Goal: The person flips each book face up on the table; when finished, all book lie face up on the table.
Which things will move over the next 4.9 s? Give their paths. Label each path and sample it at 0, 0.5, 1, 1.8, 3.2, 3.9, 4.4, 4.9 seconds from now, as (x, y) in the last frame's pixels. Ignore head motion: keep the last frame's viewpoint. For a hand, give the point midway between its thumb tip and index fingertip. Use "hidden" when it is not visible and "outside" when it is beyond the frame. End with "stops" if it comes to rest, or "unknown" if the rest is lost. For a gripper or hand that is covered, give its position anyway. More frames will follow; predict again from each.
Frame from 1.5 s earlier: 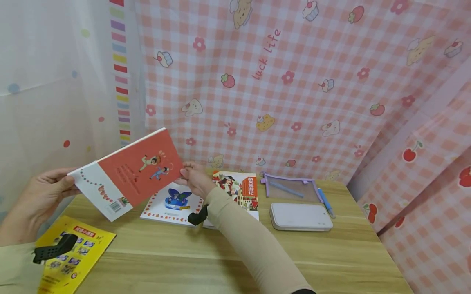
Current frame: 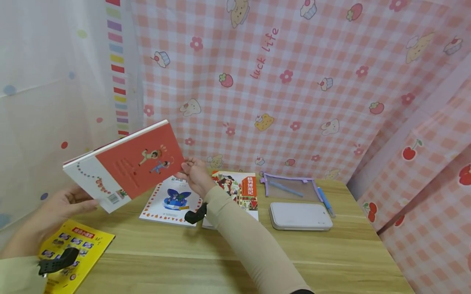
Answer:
red and white paperback book: (126, 167) (127, 162) (127, 160) (134, 164) (140, 171) (139, 171) (143, 172) (147, 179)
left hand: (106, 191) (117, 199) (118, 197) (120, 199) (120, 202) (117, 201) (111, 201) (107, 198)
right hand: (183, 162) (184, 161) (184, 159) (181, 152) (185, 146) (185, 141) (189, 140) (191, 141)

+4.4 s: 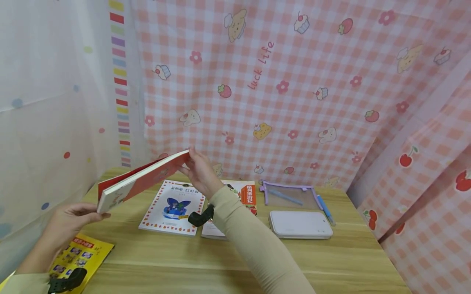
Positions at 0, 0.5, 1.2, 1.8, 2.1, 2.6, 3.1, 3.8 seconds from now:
red and white paperback book: (143, 180) (147, 187) (143, 186) (138, 190) (134, 193) (129, 197) (125, 198) (122, 197)
left hand: (111, 209) (107, 206) (105, 208) (101, 211) (96, 212) (92, 214) (88, 214) (84, 214)
right hand: (188, 148) (191, 149) (187, 150) (181, 156) (174, 161) (166, 171) (158, 179) (142, 195)

